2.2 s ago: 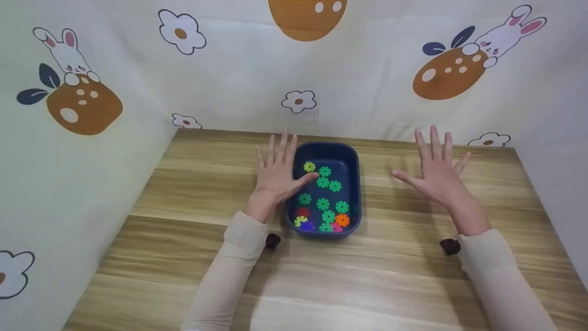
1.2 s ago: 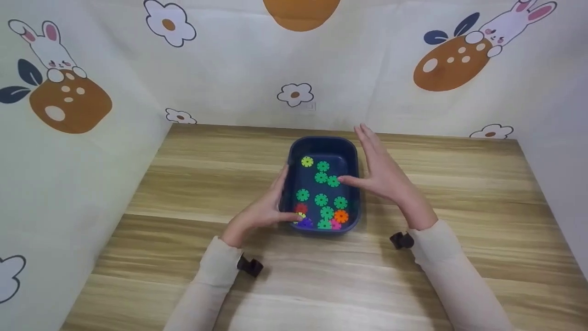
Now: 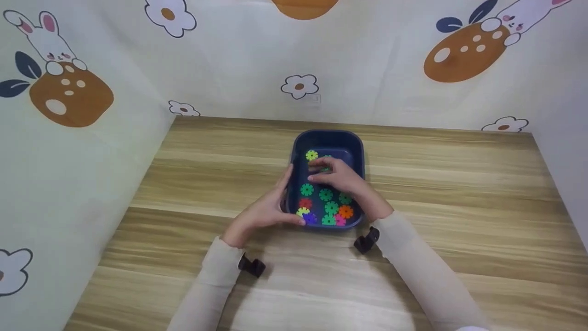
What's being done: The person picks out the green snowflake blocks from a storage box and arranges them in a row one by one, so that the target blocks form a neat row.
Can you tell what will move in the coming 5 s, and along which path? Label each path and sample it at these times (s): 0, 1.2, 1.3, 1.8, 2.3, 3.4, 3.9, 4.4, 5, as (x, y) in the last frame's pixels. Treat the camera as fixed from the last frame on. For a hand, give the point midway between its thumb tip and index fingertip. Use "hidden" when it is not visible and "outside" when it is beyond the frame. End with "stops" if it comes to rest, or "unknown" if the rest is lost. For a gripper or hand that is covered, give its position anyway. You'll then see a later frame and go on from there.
green snowflake block: (307, 190) (307, 190) (307, 192) (308, 201) (308, 205) (304, 192) (310, 184) (316, 177) (332, 166)
right hand: (306, 174) (307, 194) (307, 194) (305, 194) (303, 202) (301, 189) (307, 181) (314, 172) (331, 161)

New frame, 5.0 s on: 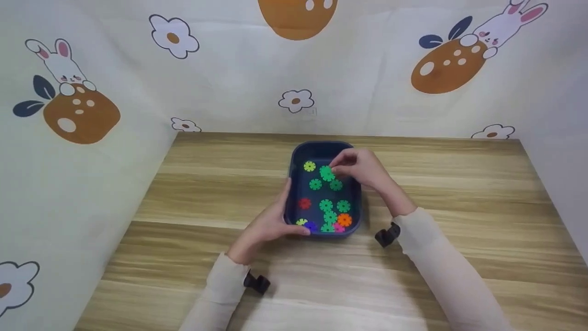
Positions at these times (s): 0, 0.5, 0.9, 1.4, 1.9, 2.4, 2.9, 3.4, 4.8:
green snowflake block: (328, 174) (341, 164) (349, 160) (359, 156) (369, 157) (376, 160) (379, 164) (379, 168) (379, 174)
right hand: (327, 171) (342, 161) (350, 158) (361, 154) (372, 155) (379, 158) (382, 163) (383, 166) (381, 173)

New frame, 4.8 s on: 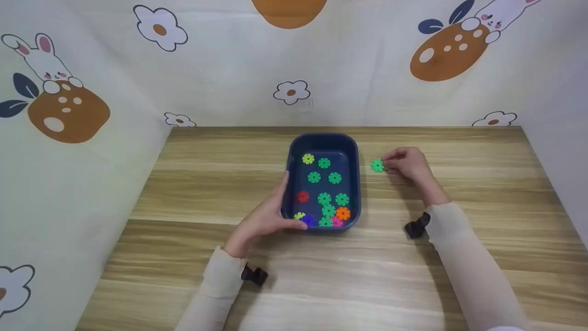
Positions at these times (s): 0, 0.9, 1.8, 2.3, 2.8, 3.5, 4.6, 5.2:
right hand: (380, 165) (382, 161) (376, 155) (368, 150) (359, 150) (344, 152) (316, 160) (310, 166)

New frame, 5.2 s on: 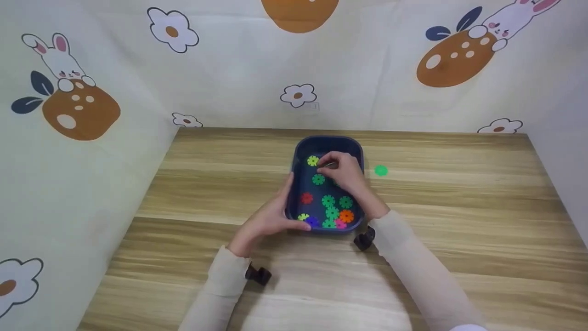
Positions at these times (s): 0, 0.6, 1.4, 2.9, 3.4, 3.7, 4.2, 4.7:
green snowflake block: (318, 179) (317, 179) (317, 185) (314, 183) (315, 174) (320, 168) (332, 160) (347, 152)
right hand: (314, 168) (314, 176) (316, 184) (311, 178) (313, 169) (318, 163) (331, 156) (346, 149)

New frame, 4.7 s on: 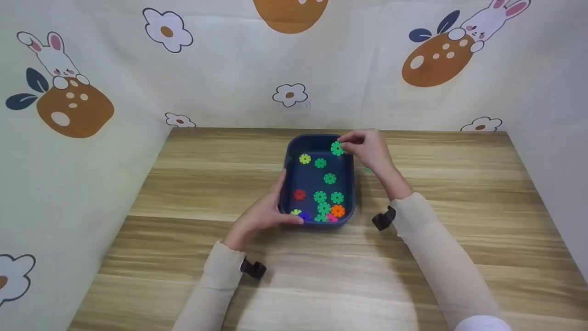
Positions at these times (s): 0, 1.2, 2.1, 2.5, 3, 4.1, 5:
green snowflake block: (337, 148) (373, 148) (385, 159) (385, 162) (385, 165) stops
right hand: (337, 145) (374, 145) (387, 158) (387, 162) (386, 165) (387, 164) (381, 155)

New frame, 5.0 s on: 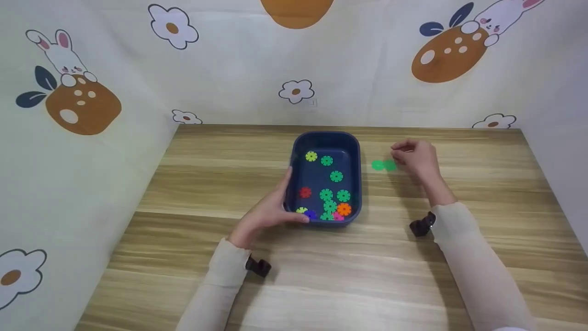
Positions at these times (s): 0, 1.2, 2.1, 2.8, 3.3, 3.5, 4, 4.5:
green snowflake block: (326, 195) (326, 195) (326, 195) (321, 196) (315, 197) (312, 198) (311, 193) (310, 189)
right hand: (389, 153) (353, 156) (319, 174) (317, 195) (313, 200) (310, 198) (309, 192) (308, 187)

